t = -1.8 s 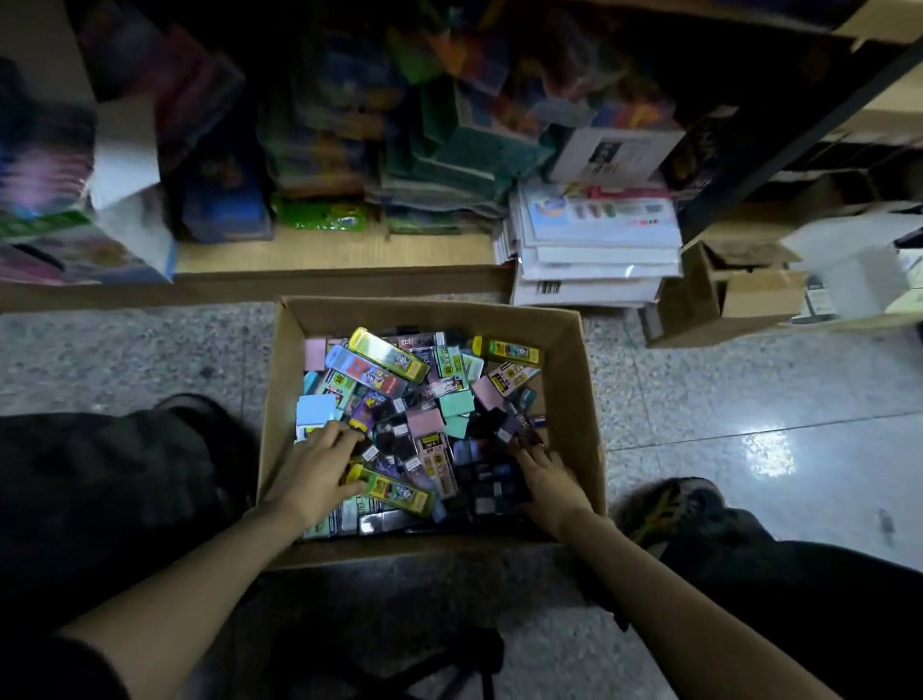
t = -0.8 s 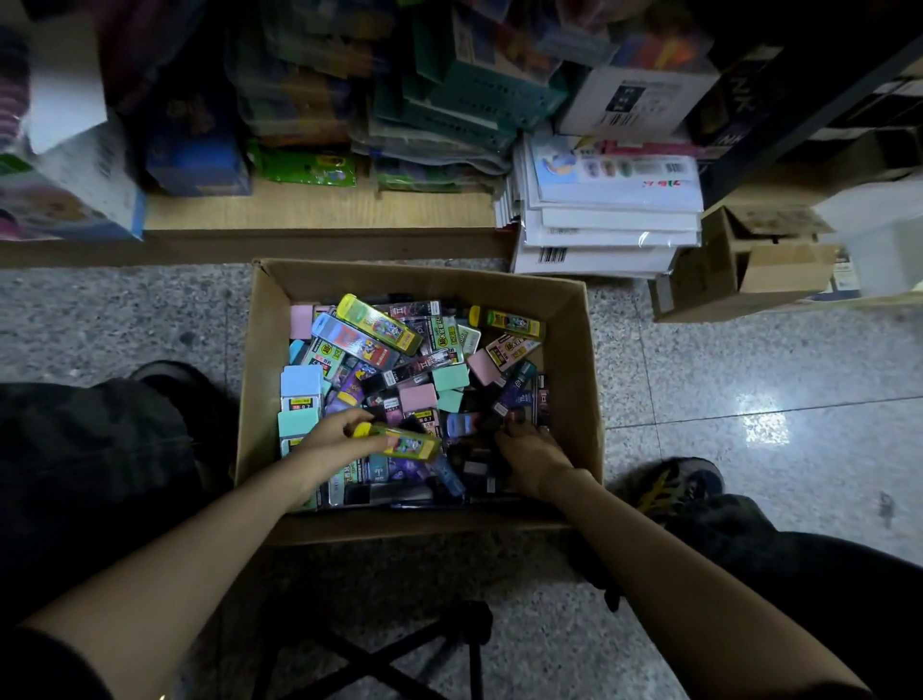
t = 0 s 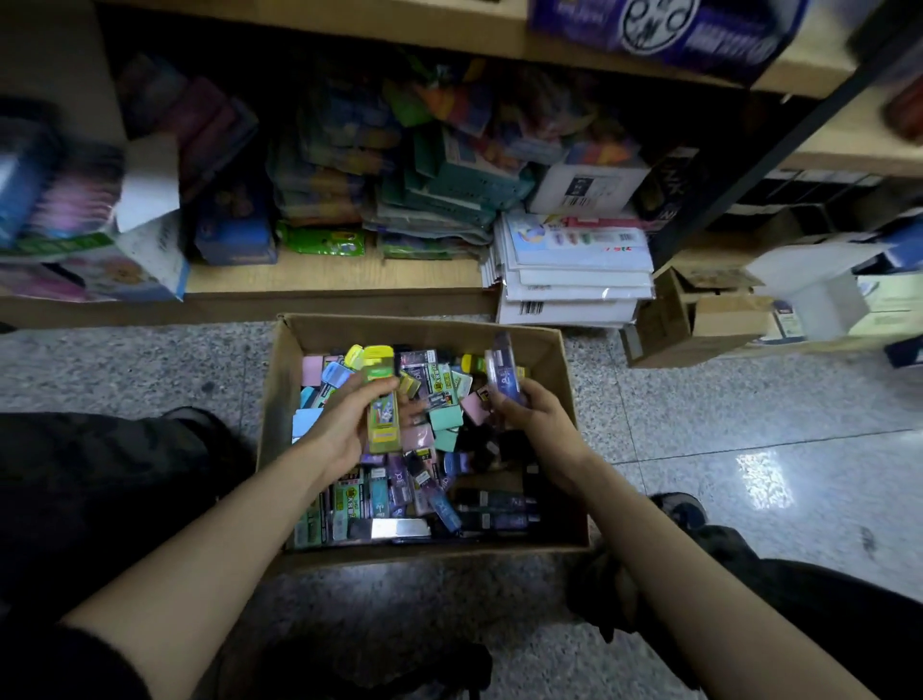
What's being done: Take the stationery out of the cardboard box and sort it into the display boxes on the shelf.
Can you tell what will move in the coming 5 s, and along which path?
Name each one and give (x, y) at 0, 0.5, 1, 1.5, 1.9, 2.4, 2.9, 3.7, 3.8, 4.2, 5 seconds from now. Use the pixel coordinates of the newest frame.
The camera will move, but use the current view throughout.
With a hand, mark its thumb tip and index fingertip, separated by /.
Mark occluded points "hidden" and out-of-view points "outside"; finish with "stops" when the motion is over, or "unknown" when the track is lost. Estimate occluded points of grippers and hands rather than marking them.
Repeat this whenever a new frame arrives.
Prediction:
yellow pencil lead case: (381, 400) (426, 369) (412, 229) outside outside outside outside outside outside outside outside
purple lead tube with black cap: (372, 440) (383, 398) (406, 315) (354, 34) outside outside outside outside outside outside outside
blue lead tube with black cap: (505, 375) (455, 339) (528, 252) outside outside outside outside outside stops
purple lead tube with black cap: hidden hidden (484, 233) outside outside outside outside outside outside outside outside
purple lead tube with grey back: hidden hidden (453, 248) outside outside outside outside outside outside outside outside
left hand: (401, 382)/(399, 376) (473, 338)/(452, 324) (505, 211)/(481, 187) outside outside outside outside outside outside outside outside
right hand: (489, 396)/(486, 394) (443, 382)/(456, 358) (510, 239)/(478, 239) outside outside outside outside outside outside outside outside

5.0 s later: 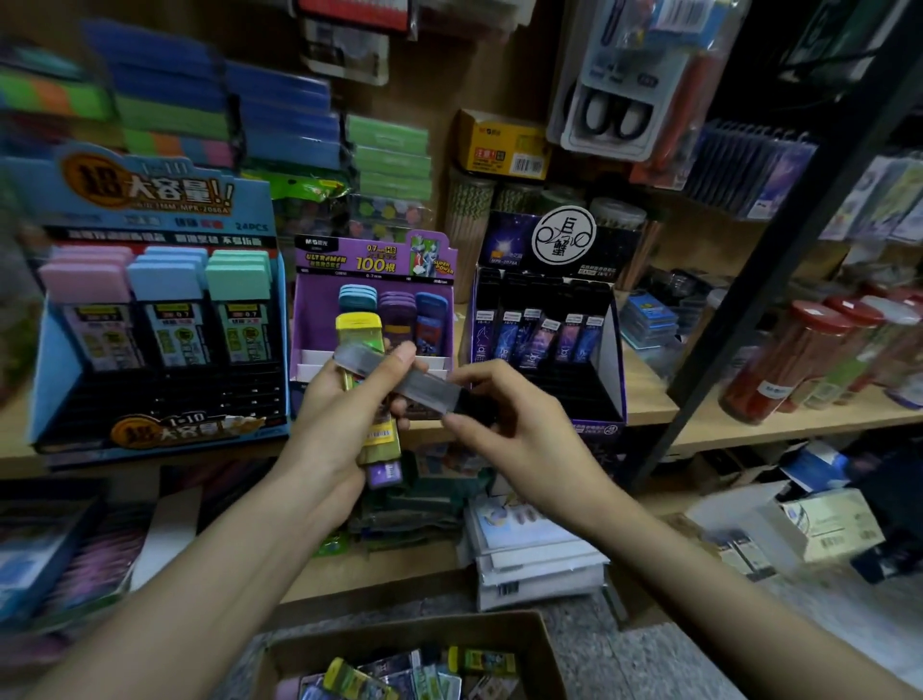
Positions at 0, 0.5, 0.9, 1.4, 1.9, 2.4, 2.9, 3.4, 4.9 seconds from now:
yellow pencil lead case: (368, 390) (411, 383) (396, 378) (394, 386) (416, 387) (400, 350) (465, 290) (308, 298) (319, 323)
purple lead tube with black cap: (382, 465) (379, 470) (377, 474) (380, 479) (383, 485) (308, 460) (233, 400) (220, 396) (588, 323)
purple lead tube with grey back: (415, 385) (508, 368) (581, 333) (566, 337) (549, 345) stops
left hand: (412, 339)/(406, 342) (456, 384)/(443, 368) (426, 360)/(428, 358) (425, 365)/(426, 360) (452, 376)/(445, 372) (339, 348)/(354, 376) (237, 312)/(267, 337) (216, 301)/(254, 319) (416, 397)/(409, 361)
right hand: (443, 416)/(444, 381) (540, 324)/(537, 347) (600, 309)/(602, 322) (557, 316)/(560, 335) (543, 261)/(532, 302) (411, 312)/(415, 307) (486, 264)/(473, 252) (307, 249)/(303, 235) (599, 300)/(603, 284)

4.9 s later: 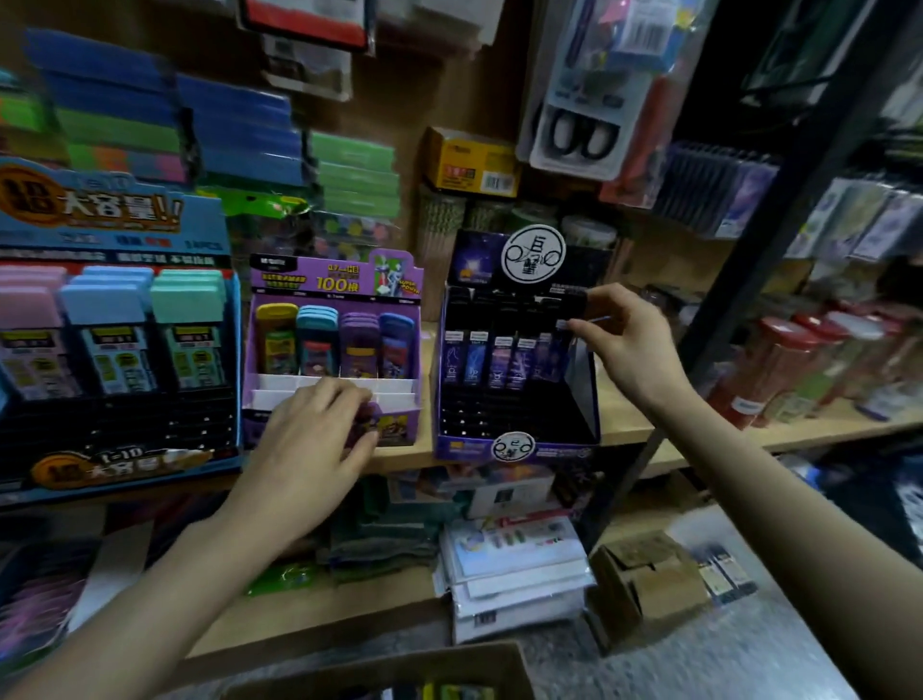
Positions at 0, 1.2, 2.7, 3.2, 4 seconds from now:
purple lead tube with black cap: (560, 343) (543, 371) (543, 371) (543, 371) hidden
blue lead tube with black cap: hidden hidden outside outside (574, 335)
pink-capped lead case: hidden hidden outside (395, 694) (302, 387)
mint-capped lead case: hidden hidden outside outside (260, 406)
left hand: (381, 423)/(374, 385) outside outside (402, 696)/(399, 674) (299, 378)/(305, 347)
right hand: (570, 320)/(574, 304) (497, 683)/(499, 663) outside outside (580, 296)/(594, 315)

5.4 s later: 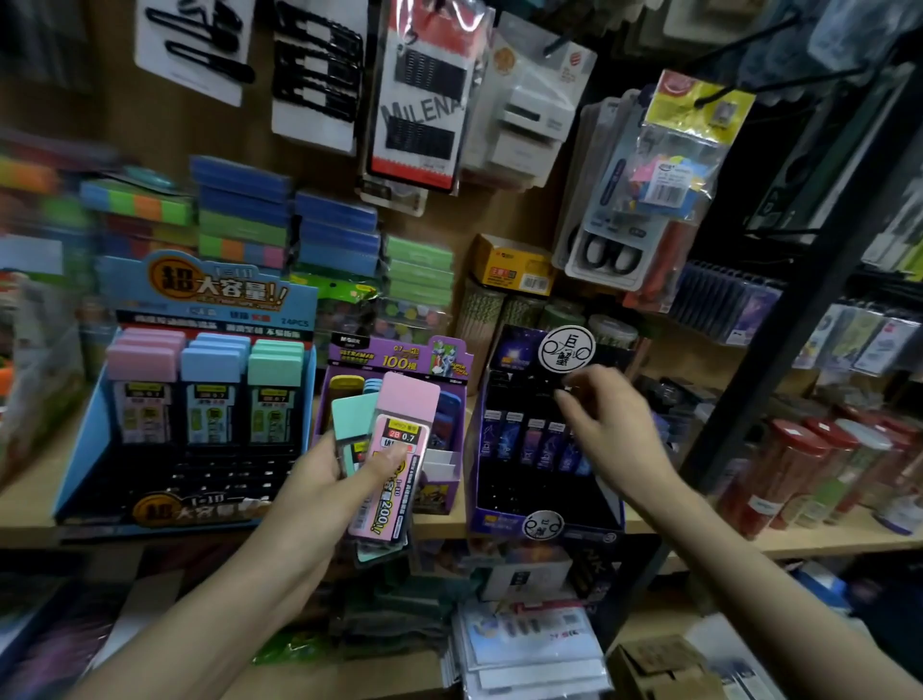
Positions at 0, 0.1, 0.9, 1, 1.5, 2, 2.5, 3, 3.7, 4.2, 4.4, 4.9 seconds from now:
pink-capped lead case: (394, 458) (384, 461) (278, 379) (272, 393) (141, 389) (135, 406) stops
mint-capped lead case: (363, 469) (351, 472) (51, 451) (66, 452) (26, 442) (40, 440) (228, 376) (261, 399) (269, 409) stops
left hand: (401, 451)/(403, 420) (393, 454)/(395, 427) (51, 393)/(77, 379) (66, 395)/(92, 383) (18, 380)/(45, 378) (30, 376)/(62, 372) (185, 429)/(173, 402) (203, 509)/(210, 451) (212, 514)/(222, 457) outside outside outside
right hand: (557, 390)/(562, 386) (461, 388)/(455, 398) (292, 353)/(293, 339) (280, 367)/(286, 350) (145, 355)/(152, 330) (136, 382)/(161, 346) (244, 329)/(241, 323) (278, 364)/(278, 350) (291, 399)/(293, 363) outside outside outside

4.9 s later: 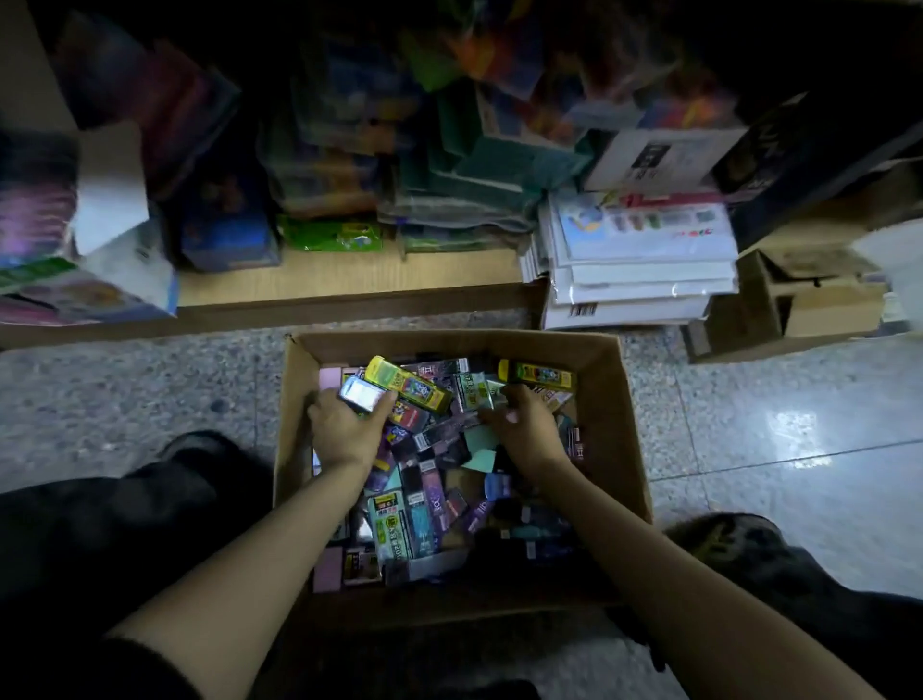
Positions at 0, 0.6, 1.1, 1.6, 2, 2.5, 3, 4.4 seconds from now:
mint-capped lead case: hidden hidden (473, 437) (532, 457) (553, 466) (661, 453) hidden hidden
mint-capped lead case: hidden hidden (475, 481) (525, 497) (518, 500) (534, 461) (411, 150) hidden
yellow pencil lead case: (405, 384) (407, 389) (387, 383) (424, 412) (505, 422) (539, 375) hidden hidden
blue and red lead case: (381, 403) (380, 385) (383, 397) (409, 459) (483, 458) (494, 417) (225, 42) hidden
left hand: (392, 393)/(348, 402) (408, 375)/(361, 387) (407, 390)/(378, 390) (435, 424)/(431, 428) (510, 427)/(527, 435) (611, 428)/(571, 362) unknown
right hand: (488, 411)/(500, 393) (466, 409)/(500, 393) (473, 449)/(488, 433) (534, 456)/(542, 434) (549, 447)/(539, 424) (594, 396)/(572, 395) (782, 179)/(774, 139) unknown

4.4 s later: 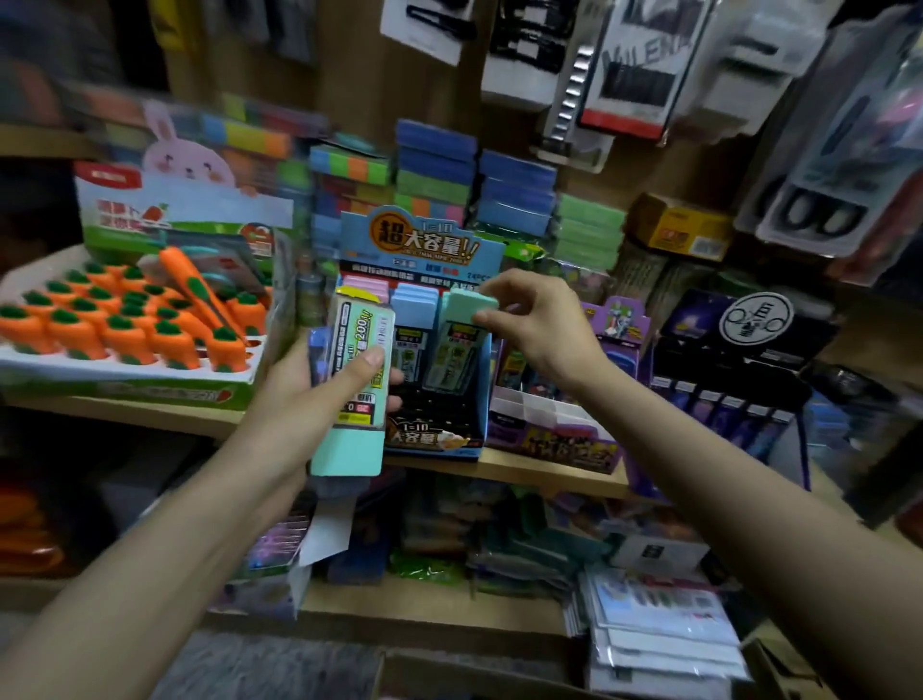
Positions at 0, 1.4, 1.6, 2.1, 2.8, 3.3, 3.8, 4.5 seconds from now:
mint-capped lead case: (457, 343) (455, 372) (455, 372) (455, 372) hidden hidden hidden hidden
mint-capped lead case: (355, 390) (369, 366) (378, 372) (494, 324) (461, 363) (459, 368) (468, 350) (468, 350)
yellow pencil lead case: (350, 310) (341, 298) (346, 304) (356, 320) (362, 317) (367, 317) (484, 356) (551, 321)
blue and red lead case: (320, 368) (337, 369) (348, 408) (350, 405) (355, 404) (360, 404) (444, 442) (469, 404)
left hand: (377, 345)/(379, 327) (386, 323)/(375, 309) (391, 331)/(387, 330) (368, 325)/(375, 326) (372, 326)/(378, 324) (379, 324)/(386, 324) (489, 373)/(498, 376) (488, 335)/(498, 340)
right hand: (474, 315)/(475, 297) (391, 406)/(389, 426) (397, 429)/(398, 426) (540, 293)/(535, 274) (468, 317)/(455, 295) (461, 334)/(460, 320) (487, 361)/(485, 366) (564, 296)/(573, 277)

